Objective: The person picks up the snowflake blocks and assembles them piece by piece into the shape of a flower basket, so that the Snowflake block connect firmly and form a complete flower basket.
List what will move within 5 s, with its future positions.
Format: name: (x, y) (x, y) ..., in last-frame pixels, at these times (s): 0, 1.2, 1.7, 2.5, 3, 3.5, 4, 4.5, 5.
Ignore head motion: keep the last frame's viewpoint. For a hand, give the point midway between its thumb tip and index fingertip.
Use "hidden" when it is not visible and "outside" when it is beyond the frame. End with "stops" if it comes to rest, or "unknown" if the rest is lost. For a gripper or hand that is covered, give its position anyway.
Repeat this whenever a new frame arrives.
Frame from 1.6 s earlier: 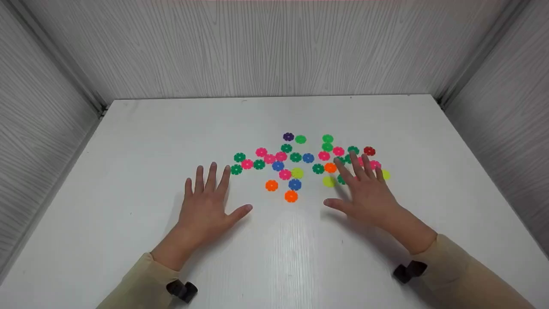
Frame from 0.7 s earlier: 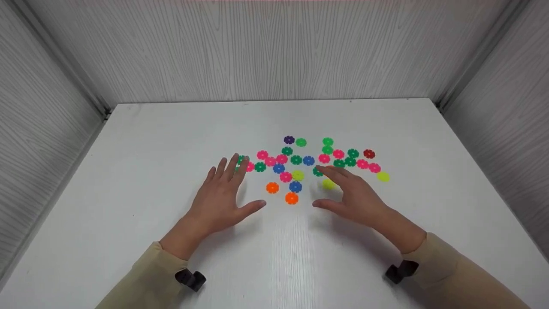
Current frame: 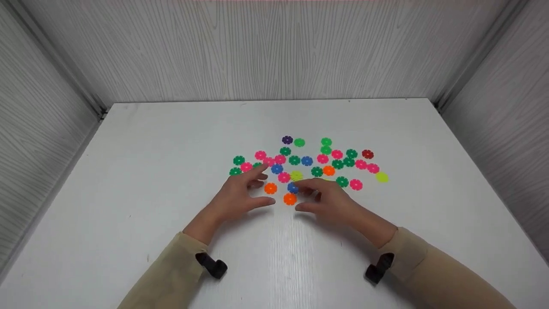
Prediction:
orange snowflake block: (270, 188) (271, 190) (270, 193) (270, 192) (270, 193) (269, 192) (283, 193) (288, 195) (290, 197)
orange snowflake block: (290, 199) (290, 200) (290, 200) (289, 199) (291, 203) (296, 204) (305, 192) (302, 195) (301, 195)
left hand: (269, 179) (270, 188) (270, 190) (270, 190) (270, 190) (270, 190) (283, 188) (287, 191) (288, 193)

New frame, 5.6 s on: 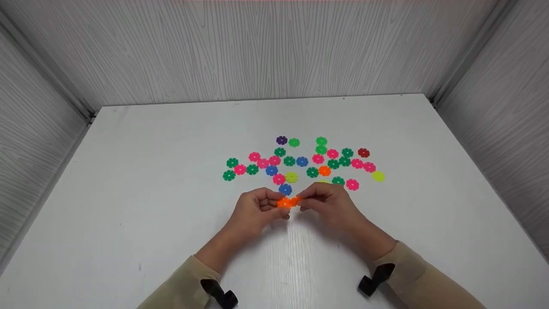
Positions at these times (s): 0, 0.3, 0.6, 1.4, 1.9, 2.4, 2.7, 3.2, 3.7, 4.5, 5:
orange snowflake block: (285, 203) (284, 202) (278, 197) (262, 184) (271, 192) (278, 196) (279, 198) (281, 198) (263, 183) stops
orange snowflake block: (295, 201) (294, 199) (287, 192) (269, 177) (274, 186) (286, 188) (285, 189) (287, 190) (266, 177) stops
blue snowflake block: (285, 190) (285, 190) (285, 190) (289, 199) (293, 193) (291, 195) (290, 196) (290, 195) (273, 178) stops
yellow snowflake block: (291, 177) (291, 177) (291, 177) (291, 177) (291, 177) (291, 177) (291, 177) (291, 177) (291, 177) (292, 181) (295, 193)
left hand: (283, 200) (285, 198) (279, 192) (263, 179) (272, 187) (278, 192) (280, 195) (282, 195) (264, 180) stops
right hand: (293, 196) (293, 194) (293, 188) (281, 194) (289, 189) (286, 191) (284, 192) (286, 192) (293, 176) (285, 176) (292, 187)

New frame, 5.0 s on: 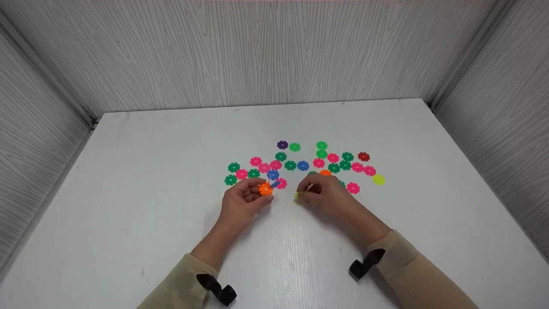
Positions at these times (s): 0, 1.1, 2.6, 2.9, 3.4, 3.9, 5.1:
orange snowflake block: (265, 190) (279, 199) (284, 206) stops
orange snowflake block: (267, 183) (280, 193) (277, 197) (275, 196) stops
blue snowflake block: (275, 184) hidden (285, 195) (282, 193) (281, 193) stops
yellow snowflake block: (297, 197) (290, 195) (292, 199) (289, 196) stops
green snowflake block: (312, 173) (312, 173) (312, 173) (312, 173) (312, 173) (314, 178) (292, 199)
left hand: (267, 185) (279, 194) stops
right hand: (293, 190) (288, 190) (290, 191) (307, 175) (311, 171) (309, 176) (286, 196)

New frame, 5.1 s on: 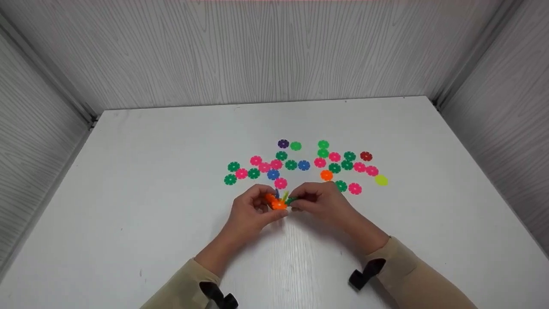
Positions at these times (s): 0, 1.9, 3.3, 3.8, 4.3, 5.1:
yellow snowflake block: (285, 197) (282, 192) (283, 189) (283, 191) (283, 193) (278, 187)
green snowflake block: (291, 201) (290, 194) (291, 192) (291, 193) (290, 193) (287, 189)
yellow snowflake block: hidden (330, 193) (298, 200) (296, 199) (295, 199) (291, 196)
right hand: (286, 197) (324, 187) (295, 194) (293, 194) (290, 197) (317, 178)

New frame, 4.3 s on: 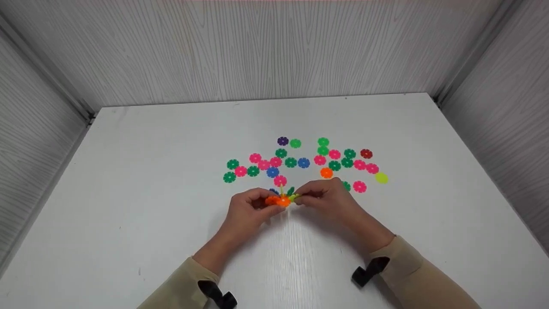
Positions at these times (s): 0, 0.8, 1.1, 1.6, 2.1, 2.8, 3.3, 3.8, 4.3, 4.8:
orange snowflake block: (272, 200) (269, 197) (268, 197) (269, 197) (269, 197) (272, 197) (274, 199) (276, 201) (278, 199) (289, 213)
blue snowflake block: (274, 191) (270, 187) (270, 187) (270, 188) (270, 187) (271, 187) (271, 190) (273, 193) (275, 190) (284, 203)
green snowflake block: (346, 186) (346, 186) (346, 186) (343, 186) (341, 184) (302, 195) (295, 197) (296, 198) (297, 192) (304, 192)
right hand: (290, 194) (317, 176) (336, 173) (338, 182) (333, 179) (297, 191) (291, 193) (290, 195) (293, 189) (299, 188)

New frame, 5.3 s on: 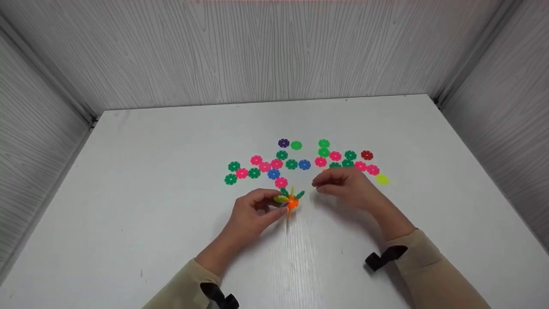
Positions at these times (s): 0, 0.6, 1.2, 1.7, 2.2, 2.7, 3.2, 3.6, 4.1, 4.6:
pink snowflake block: (360, 189) (360, 189) (358, 189) (358, 189) (332, 185) (306, 195) (301, 195) (300, 195) (297, 198) (300, 194)
right hand: (313, 182) (356, 176) (352, 184) (353, 184) (328, 181) (304, 192) (297, 192) (294, 193) (290, 195) (297, 189)

